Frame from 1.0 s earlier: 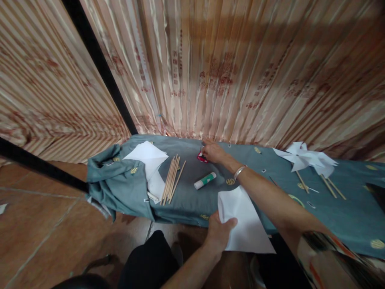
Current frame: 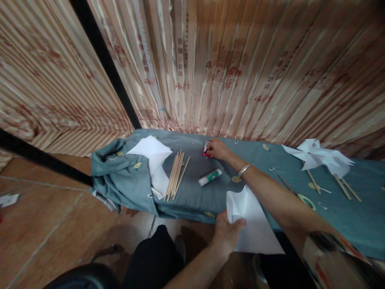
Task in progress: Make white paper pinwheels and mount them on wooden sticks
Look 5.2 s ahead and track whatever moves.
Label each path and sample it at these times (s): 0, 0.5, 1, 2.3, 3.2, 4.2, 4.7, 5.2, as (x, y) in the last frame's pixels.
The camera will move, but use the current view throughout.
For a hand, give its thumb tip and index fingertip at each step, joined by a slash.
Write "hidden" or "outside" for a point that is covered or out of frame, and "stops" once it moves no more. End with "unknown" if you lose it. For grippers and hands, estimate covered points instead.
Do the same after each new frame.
creased white paper square: (251, 221) (250, 222) (250, 222) (233, 188) (240, 197) (247, 174) (246, 162) (241, 159)
green-handled scissors: (298, 195) (298, 195) (298, 195) (298, 195) (298, 195) (297, 192) (281, 175) (280, 169)
left hand: (249, 221)/(245, 215) (248, 219)/(244, 212) (246, 219)/(242, 213) (234, 191)/(228, 190) (240, 195)/(233, 192) (251, 183)/(240, 179) (252, 172)/(240, 167) (249, 168)/(236, 164)
right hand: (208, 152)/(207, 153) (209, 148)/(207, 152) (212, 147)/(210, 149) (259, 178)/(256, 180) (210, 152)/(208, 155) (298, 199)/(296, 196) (284, 179)/(275, 179) (279, 171)/(273, 172)

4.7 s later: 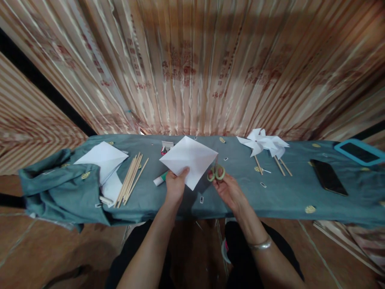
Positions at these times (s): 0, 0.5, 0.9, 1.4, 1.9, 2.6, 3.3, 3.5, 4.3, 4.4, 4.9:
creased white paper square: (189, 159) (184, 157) (191, 158) (175, 151) (174, 152) (176, 153) (177, 153) (176, 153) (180, 155) (182, 155) (184, 155)
green-handled scissors: (216, 167) (213, 161) (217, 162) (204, 182) (197, 193) (197, 193) (197, 192) (197, 192) (198, 192) stops
left hand: (192, 167)/(186, 165) (188, 164)/(182, 162) (195, 167)/(189, 165) (182, 164)/(179, 161) (181, 165)/(177, 162) (183, 165)/(179, 163) (183, 166)/(179, 164) (183, 166)/(179, 163) (187, 167)/(183, 166) stops
right hand: (218, 170)/(215, 171) (213, 164)/(212, 164) (205, 167)/(211, 161) (200, 189)/(197, 182) (193, 203)/(189, 198) (193, 202)/(189, 197) (193, 202)/(189, 196) (192, 202)/(190, 196) (193, 202)/(190, 194) stops

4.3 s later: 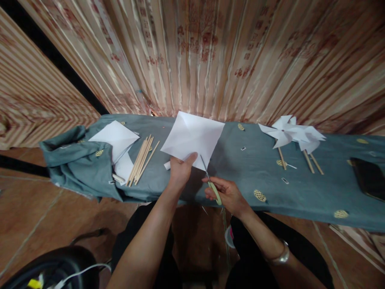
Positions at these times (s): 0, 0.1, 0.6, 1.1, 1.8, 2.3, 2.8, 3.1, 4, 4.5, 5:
creased white paper square: (193, 138) (195, 139) (197, 139) (200, 141) (202, 142) (204, 143) (206, 143) (205, 144) (214, 161) (219, 158) (209, 150)
green-handled scissors: (210, 180) (210, 180) (212, 178) (213, 178) (214, 178) (215, 177) (215, 176) (215, 177) (255, 160) (250, 160) (234, 161)
left hand: (200, 153)/(195, 151) (200, 153)/(195, 151) (202, 155)/(198, 152) (204, 157)/(199, 152) (206, 158)/(202, 155) (207, 159)/(203, 155) (208, 160)/(204, 156) (208, 160)/(204, 155) (204, 169)/(202, 162) (201, 159)/(204, 161) (211, 160)/(202, 149)
right hand: (204, 190)/(201, 181) (204, 189)/(201, 181) (205, 187)/(203, 180) (206, 187)/(204, 180) (207, 187)/(204, 180) (208, 185)/(210, 184) (208, 185)/(210, 185) (207, 185)/(209, 184) (244, 168)/(242, 160) (235, 168)/(237, 163) (223, 166)/(224, 162)

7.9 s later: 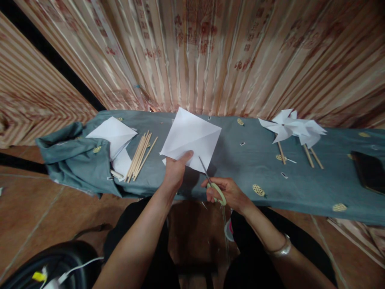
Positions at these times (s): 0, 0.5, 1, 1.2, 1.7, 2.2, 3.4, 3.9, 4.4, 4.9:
creased white paper square: (191, 139) (193, 140) (192, 139) (195, 141) (198, 142) (199, 142) (201, 144) (201, 144) (188, 138) (212, 159)
green-handled scissors: (210, 181) (210, 180) (210, 180) (211, 179) (212, 177) (213, 178) (213, 177) (213, 177) (223, 183) (257, 153)
left hand: (194, 151)/(187, 142) (196, 152)/(188, 142) (196, 152)/(188, 143) (198, 153)/(190, 144) (199, 154)/(192, 144) (200, 155)/(194, 145) (202, 157)/(196, 146) (202, 156)/(196, 146) (193, 150)/(184, 139) (207, 168)/(204, 160)
right hand: (204, 190)/(202, 189) (203, 190)/(202, 188) (203, 190)/(203, 186) (204, 189)/(203, 184) (204, 187)/(203, 184) (204, 189)/(205, 184) (204, 187)/(205, 185) (204, 187)/(208, 187) (217, 196)/(219, 192) (241, 159)/(243, 154)

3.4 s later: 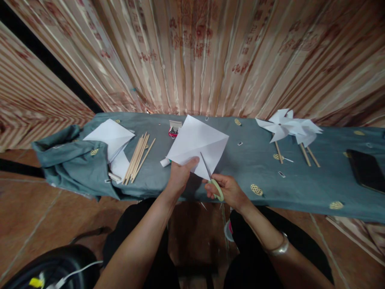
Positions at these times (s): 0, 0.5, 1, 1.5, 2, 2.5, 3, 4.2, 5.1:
creased white paper square: (198, 145) (198, 145) (185, 139) (210, 160) (212, 154) (203, 153) (187, 140) stops
green-handled scissors: (211, 177) (211, 178) (221, 183) (254, 153) (243, 156) (233, 157) (216, 175) (210, 182) (209, 181)
left hand: (199, 158)/(193, 147) (199, 158)/(193, 147) (190, 151)/(182, 140) (205, 169)/(201, 161) (192, 152)/(203, 152) (210, 162)/(204, 152) (193, 151)/(186, 145) stops
right hand: (202, 188)/(203, 186) (202, 188)/(206, 188) (215, 196)/(217, 193) (238, 160)/(240, 155) (230, 166)/(233, 159) (219, 164)/(223, 159) (209, 180)/(206, 183) (203, 190)/(203, 194) (202, 192)/(204, 194)

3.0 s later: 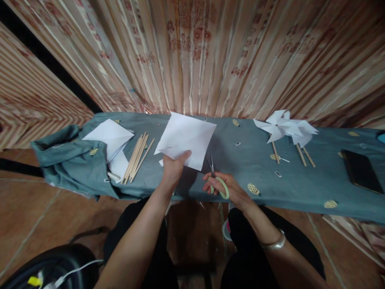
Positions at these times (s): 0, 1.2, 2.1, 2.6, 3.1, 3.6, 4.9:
creased white paper square: (186, 140) (188, 140) (186, 139) (190, 141) (190, 141) (191, 143) (196, 146)
green-handled scissors: (214, 174) (208, 181) (207, 180) (207, 180) (207, 180) stops
left hand: (192, 151)/(185, 145) (195, 152)/(186, 145) (193, 152)/(185, 147) (195, 154)/(188, 146) (194, 154)/(187, 146) (197, 155)/(190, 148) (199, 158)/(193, 154)
right hand: (207, 180)/(204, 183) (201, 189)/(201, 193) (200, 191)/(202, 193) (200, 190)/(202, 192) (199, 190)/(202, 191) (199, 189)/(201, 189) (200, 187)/(202, 188)

